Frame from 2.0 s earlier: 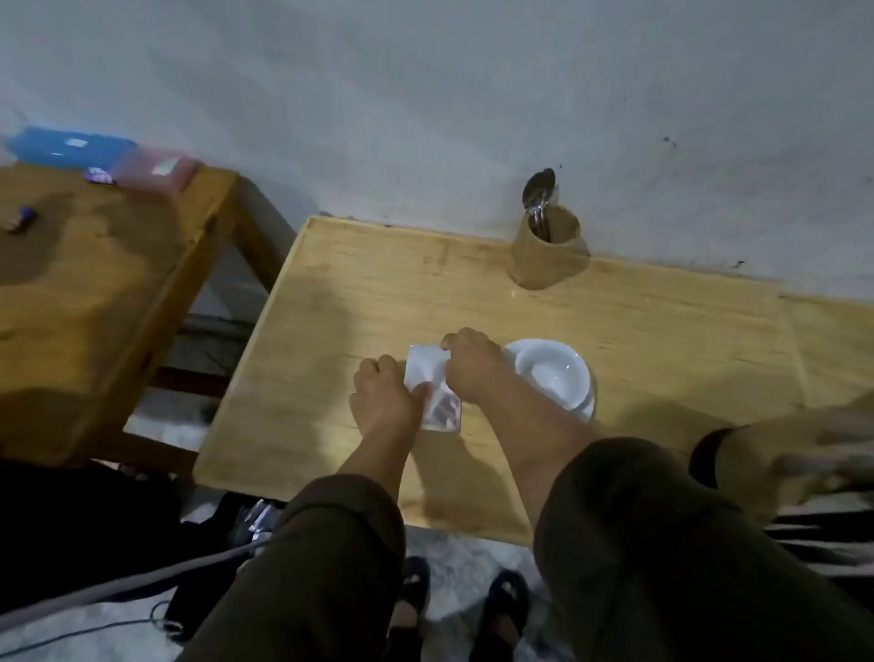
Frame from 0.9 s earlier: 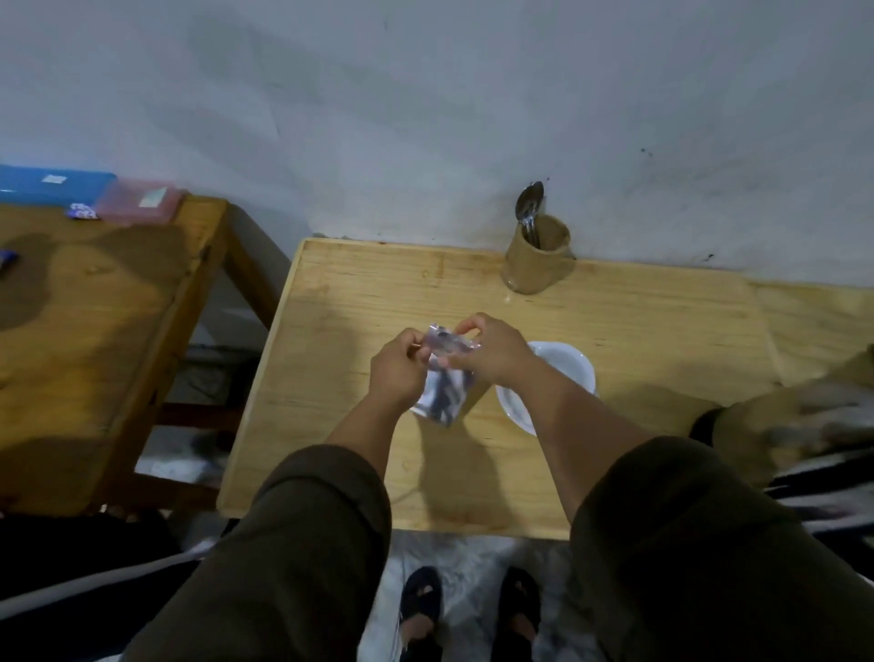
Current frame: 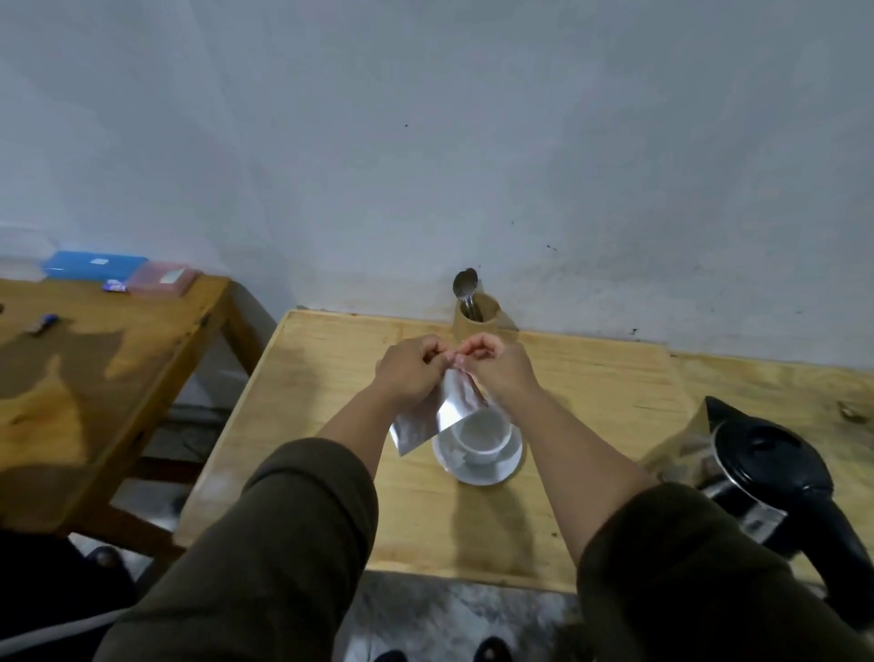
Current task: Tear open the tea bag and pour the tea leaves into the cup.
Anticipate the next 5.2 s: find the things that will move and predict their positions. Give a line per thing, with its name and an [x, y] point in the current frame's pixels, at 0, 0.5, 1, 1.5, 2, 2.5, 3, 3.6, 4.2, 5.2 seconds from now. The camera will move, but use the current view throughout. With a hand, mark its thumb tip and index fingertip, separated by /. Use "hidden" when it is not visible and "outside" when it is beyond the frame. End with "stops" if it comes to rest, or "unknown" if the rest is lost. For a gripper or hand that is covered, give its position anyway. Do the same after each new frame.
silver foil tea sachet: [434, 408] [435, 407] [422, 397] [438, 418] [463, 451] [473, 422] [483, 399] [475, 401] [477, 401] [481, 415]
left hand: [451, 352]/[452, 363] [455, 348]/[462, 360] [410, 349]/[427, 352] [422, 367]/[426, 374] [464, 406]/[454, 415] [455, 372]/[446, 406] [454, 361]/[468, 392] [458, 359]/[471, 394] [447, 363]/[475, 399] [466, 412]/[468, 411]
right hand: [457, 364]/[458, 357] [474, 358]/[465, 356] [458, 405]/[455, 407] [490, 414]/[492, 413] [502, 449]/[476, 431] [500, 423]/[486, 414] [492, 415]/[505, 427] [480, 413]/[496, 417] [489, 409]/[504, 415] [512, 421]/[493, 393]

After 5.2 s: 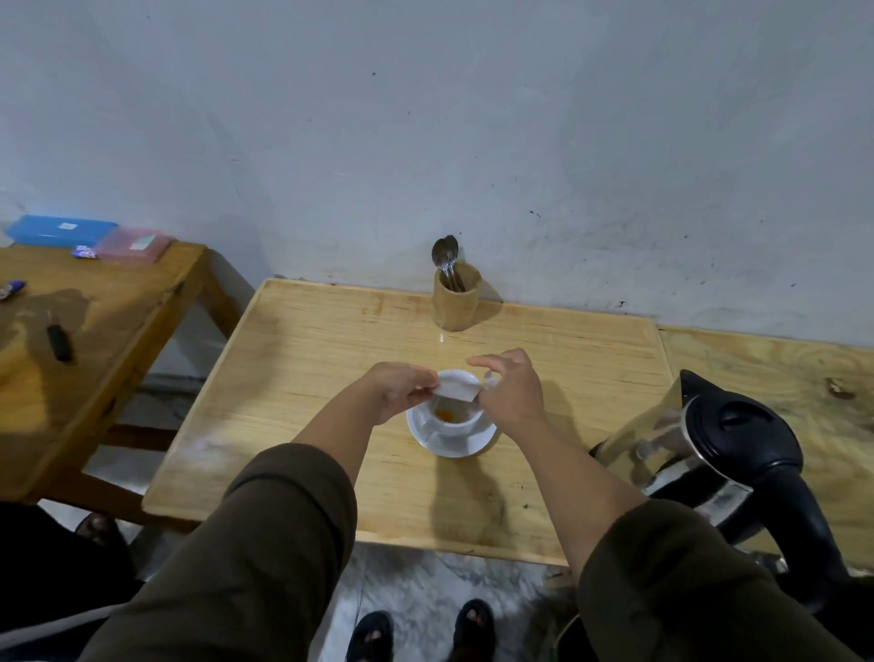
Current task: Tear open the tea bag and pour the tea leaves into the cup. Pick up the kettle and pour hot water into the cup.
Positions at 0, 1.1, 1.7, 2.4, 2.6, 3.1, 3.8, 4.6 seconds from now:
silver foil tea sachet: [456, 388] [374, 411] stops
steel electric kettle with black handle: [710, 471] [710, 471] [710, 471] [667, 456] [663, 453] [623, 433] [575, 441] [560, 446]
left hand: [438, 384]/[441, 383] [339, 415]/[345, 413] [364, 448]/[342, 426] [515, 536]/[493, 511] [515, 529]/[494, 510] [451, 455]/[439, 474] [437, 416]/[419, 424] [439, 422]/[420, 425]
right hand: [484, 393]/[467, 365] [379, 426]/[382, 416] [427, 422]/[425, 419] [775, 547]/[833, 520] [774, 550]/[795, 539] [744, 465]/[750, 445] [590, 373]/[587, 350] [540, 365]/[542, 352]

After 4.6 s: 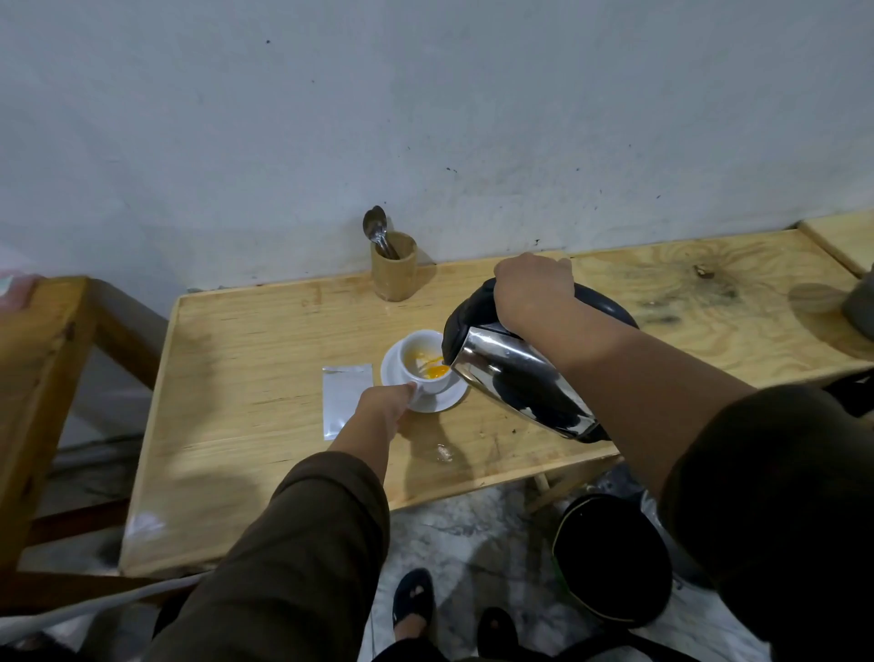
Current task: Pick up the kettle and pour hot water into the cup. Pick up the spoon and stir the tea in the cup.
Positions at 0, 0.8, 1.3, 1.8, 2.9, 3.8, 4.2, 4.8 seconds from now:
steel electric kettle with black handle: [533, 366] [540, 363] [552, 361] [609, 349] [645, 362] [645, 349] stops
right hand: [510, 292]/[506, 282] [518, 283]/[515, 272] [552, 286]/[545, 272] [688, 314]/[681, 296] [709, 396]/[717, 381] [539, 296]/[523, 286] [444, 266]/[436, 276] [392, 246]/[398, 239]

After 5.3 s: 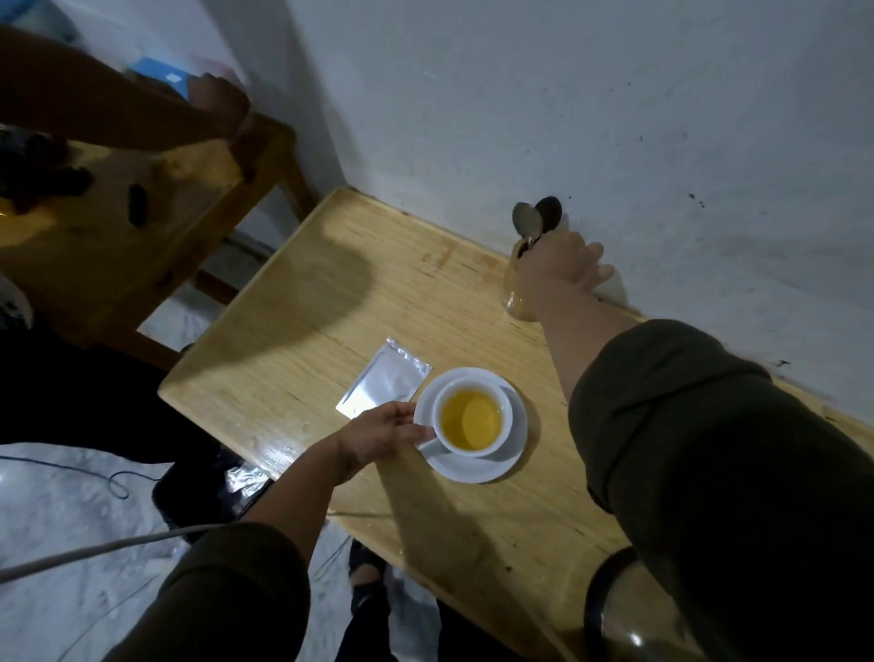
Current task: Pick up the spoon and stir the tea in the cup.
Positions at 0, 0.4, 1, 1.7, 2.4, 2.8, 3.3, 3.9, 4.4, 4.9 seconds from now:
metal spoon: [530, 242] [579, 182] [452, 432] [482, 437] [481, 413] [474, 417] [473, 417] [479, 414] [477, 417] [454, 432]
left hand: [440, 432]/[443, 416] [433, 434]/[441, 428] [436, 430]/[433, 429] [436, 429]/[435, 428] [436, 428]/[434, 430] [435, 431]/[431, 438] [436, 429]/[434, 433] stops
right hand: [537, 242]/[548, 248] [582, 194]/[584, 194] [451, 426]/[447, 413] [493, 430]/[488, 429] [494, 400]/[493, 391] [486, 401]/[483, 407] [484, 402]/[480, 407] [488, 399]/[490, 402] [484, 401]/[485, 409] [449, 428]/[449, 431]

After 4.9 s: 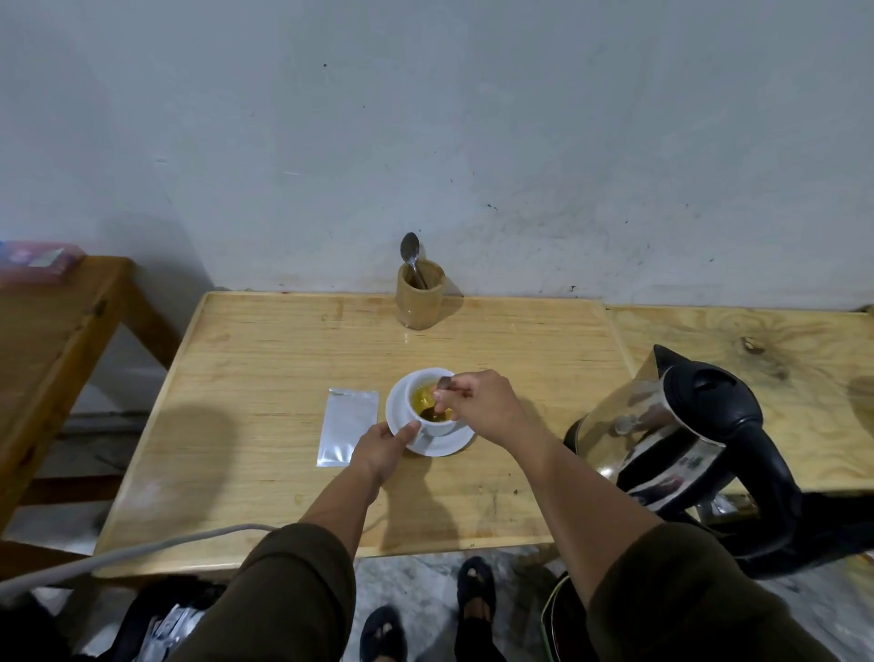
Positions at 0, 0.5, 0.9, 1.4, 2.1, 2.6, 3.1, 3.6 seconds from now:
metal spoon: [438, 400] [474, 443] [509, 434] stops
left hand: [418, 418]/[410, 430] [417, 419]/[387, 410] [423, 426]/[387, 413] [430, 447]/[388, 414] [408, 447]/[384, 412] [414, 436]/[407, 452] [391, 452]/[386, 410] [391, 451]/[389, 412]
right hand: [436, 395]/[434, 401] [489, 458]/[488, 454] [514, 461]/[512, 456] [523, 452]/[509, 452] [454, 429]/[447, 431] [411, 430]/[406, 439] stops

